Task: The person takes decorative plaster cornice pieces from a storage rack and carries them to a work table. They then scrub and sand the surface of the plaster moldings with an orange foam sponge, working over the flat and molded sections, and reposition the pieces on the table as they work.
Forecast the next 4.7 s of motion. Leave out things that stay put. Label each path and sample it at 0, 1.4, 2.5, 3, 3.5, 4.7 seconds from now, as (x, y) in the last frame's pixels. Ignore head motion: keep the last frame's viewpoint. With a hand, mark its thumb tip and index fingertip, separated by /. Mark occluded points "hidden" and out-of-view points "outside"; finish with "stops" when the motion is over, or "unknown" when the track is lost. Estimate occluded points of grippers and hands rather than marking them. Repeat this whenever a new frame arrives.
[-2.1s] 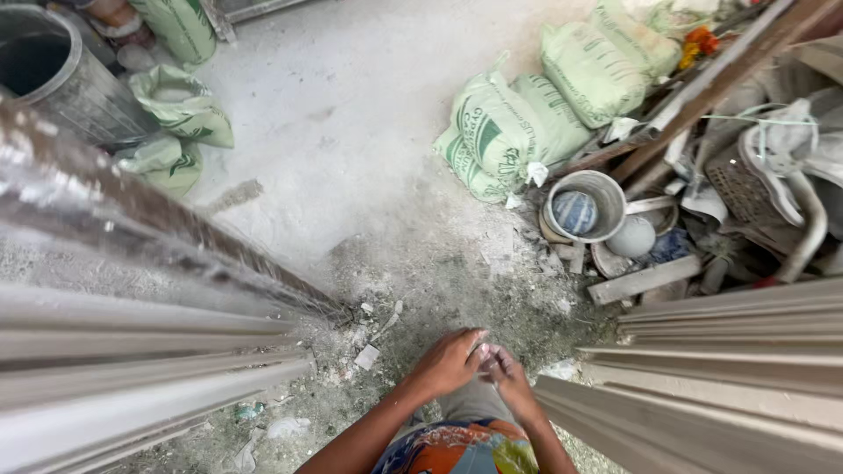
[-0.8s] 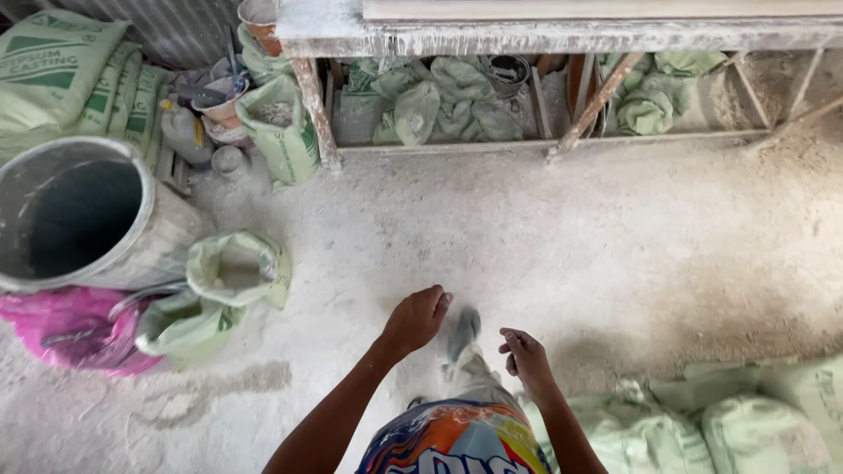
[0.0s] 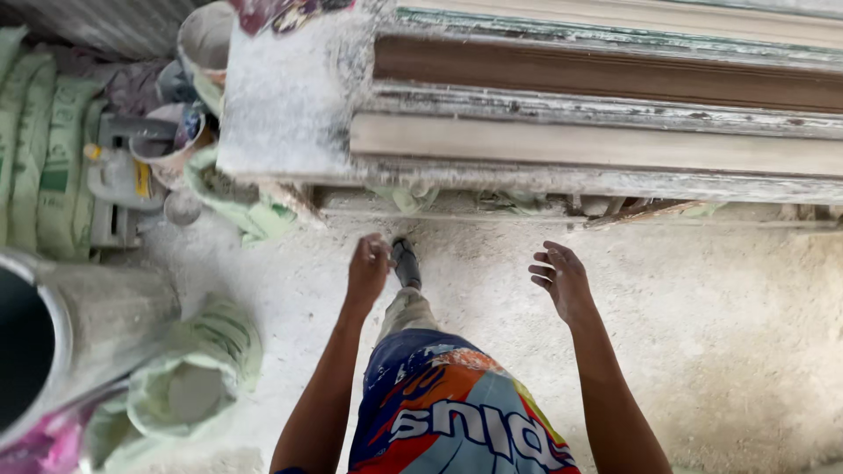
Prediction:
white plaster cornice with scroll pattern: (632, 146) (677, 177) (681, 206) (733, 208) (745, 221) outside
left hand: (386, 239)/(384, 228) (467, 160)/(462, 124) (548, 182)/(563, 168) (623, 178)/(640, 163) (627, 187)/(635, 179) unknown
right hand: (552, 251)/(544, 243) (578, 153)/(580, 175) outside outside outside (718, 233)/(706, 236)

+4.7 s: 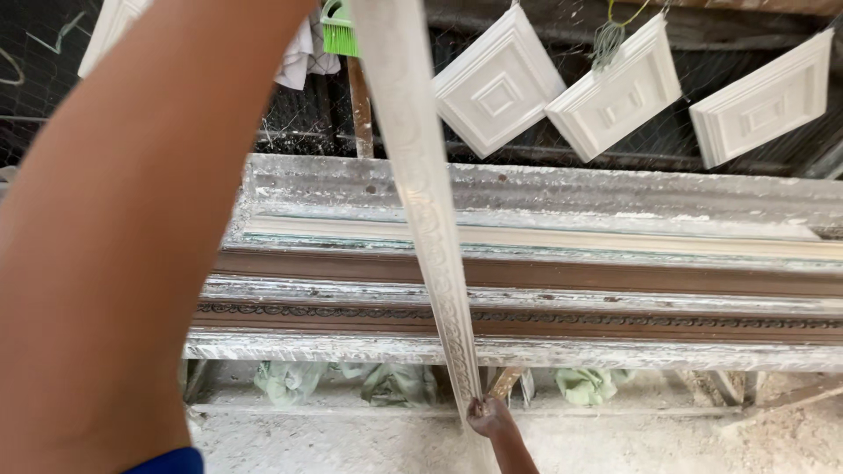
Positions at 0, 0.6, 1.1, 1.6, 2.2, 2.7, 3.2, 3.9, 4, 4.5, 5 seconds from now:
white plaster cornice with scroll pattern: (427, 204) (530, 223) (689, 253) (642, 290) outside hidden hidden hidden hidden hidden hidden
right hand: (480, 380)/(471, 384) (574, 363)/(567, 350) (648, 284)/(659, 271) (638, 285)/(648, 280) outside unknown

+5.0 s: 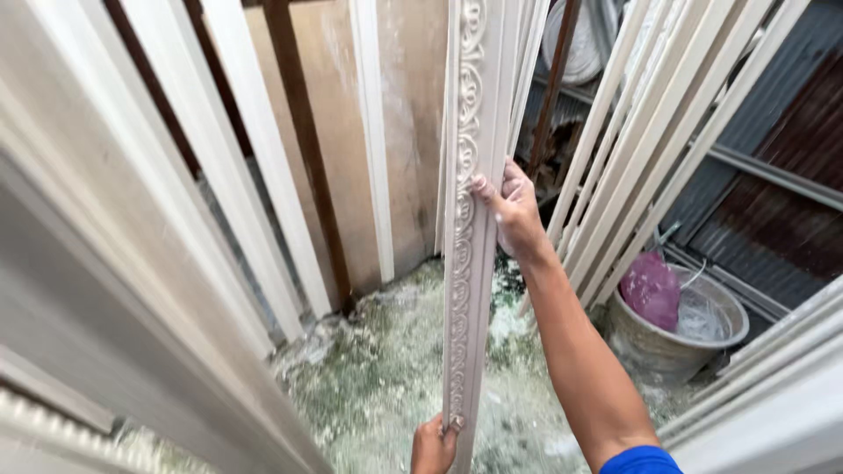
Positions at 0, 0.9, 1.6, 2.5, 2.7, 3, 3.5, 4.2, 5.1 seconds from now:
white plaster cornice with scroll pattern: (474, 217) (470, 43) outside (442, 12) (439, 21) (431, 102) (415, 139) hidden hidden
left hand: (462, 421)/(458, 417) (460, 205)/(457, 202) (436, 157)/(433, 152) (437, 157)/(435, 154) (435, 167)/(432, 164) (422, 163)/(421, 165) (422, 173)/(412, 170) outside outside
right hand: (480, 178)/(477, 158) outside outside outside outside (439, 104)/(451, 95) (491, 320)/(492, 323) outside outside

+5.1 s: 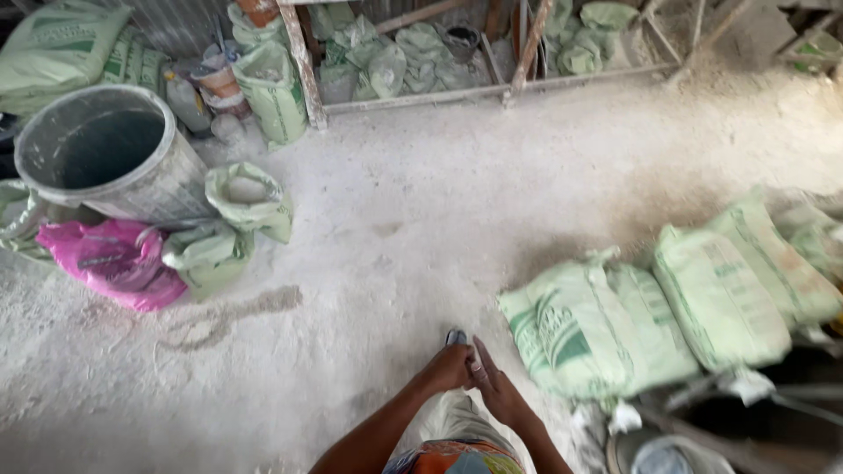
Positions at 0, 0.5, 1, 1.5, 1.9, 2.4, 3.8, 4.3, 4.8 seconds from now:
plain grooved white plaster cornice: hidden hidden outside outside outside outside outside (539, 9) outside
left hand: (487, 372)/(479, 364) (454, 179)/(446, 182) (435, 56)/(440, 63) outside outside outside outside outside outside
right hand: (476, 357)/(478, 331) (454, 169)/(447, 166) (442, 83)/(441, 86) outside outside outside outside outside outside

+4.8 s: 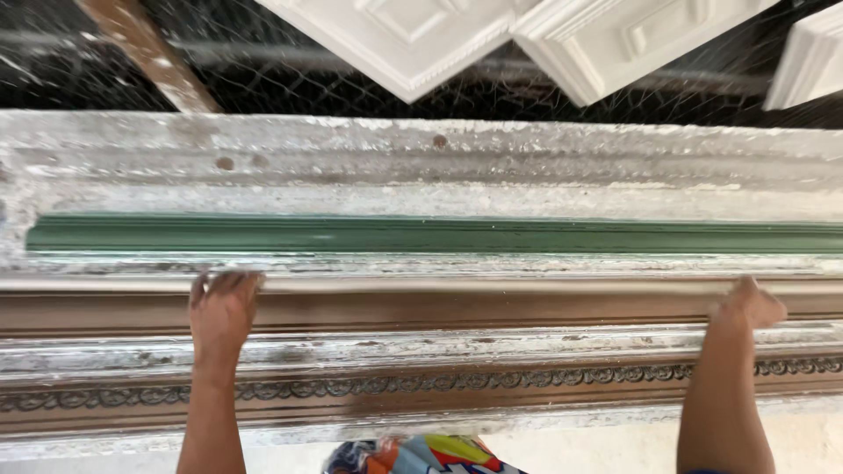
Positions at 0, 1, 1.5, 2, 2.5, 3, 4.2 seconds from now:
plain grooved white plaster cornice: (494, 286) (293, 182) (519, 147) (630, 203) (634, 254) (685, 447) hidden
right hand: (742, 272)/(762, 287) outside outside outside outside outside unknown

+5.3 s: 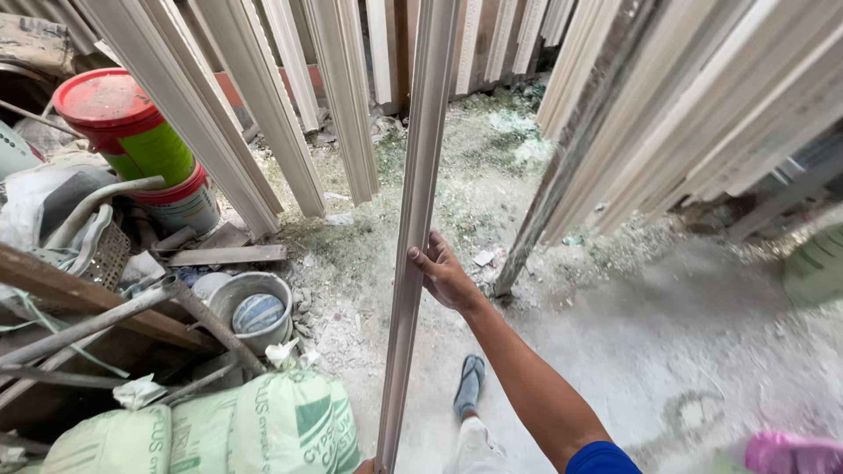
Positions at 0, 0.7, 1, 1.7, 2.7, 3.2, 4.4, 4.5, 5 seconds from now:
plain grooved white plaster cornice: (418, 211) (451, 44) (474, 2) outside outside outside outside outside outside
left hand: (399, 432)/(396, 425) (417, 240)/(414, 232) (426, 177)/(425, 170) (520, 65)/(527, 56) outside outside outside outside (584, 34)/(582, 19)
right hand: (414, 252)/(409, 229) (455, 23)/(447, 18) outside outside outside outside outside outside (534, 150)/(518, 155)

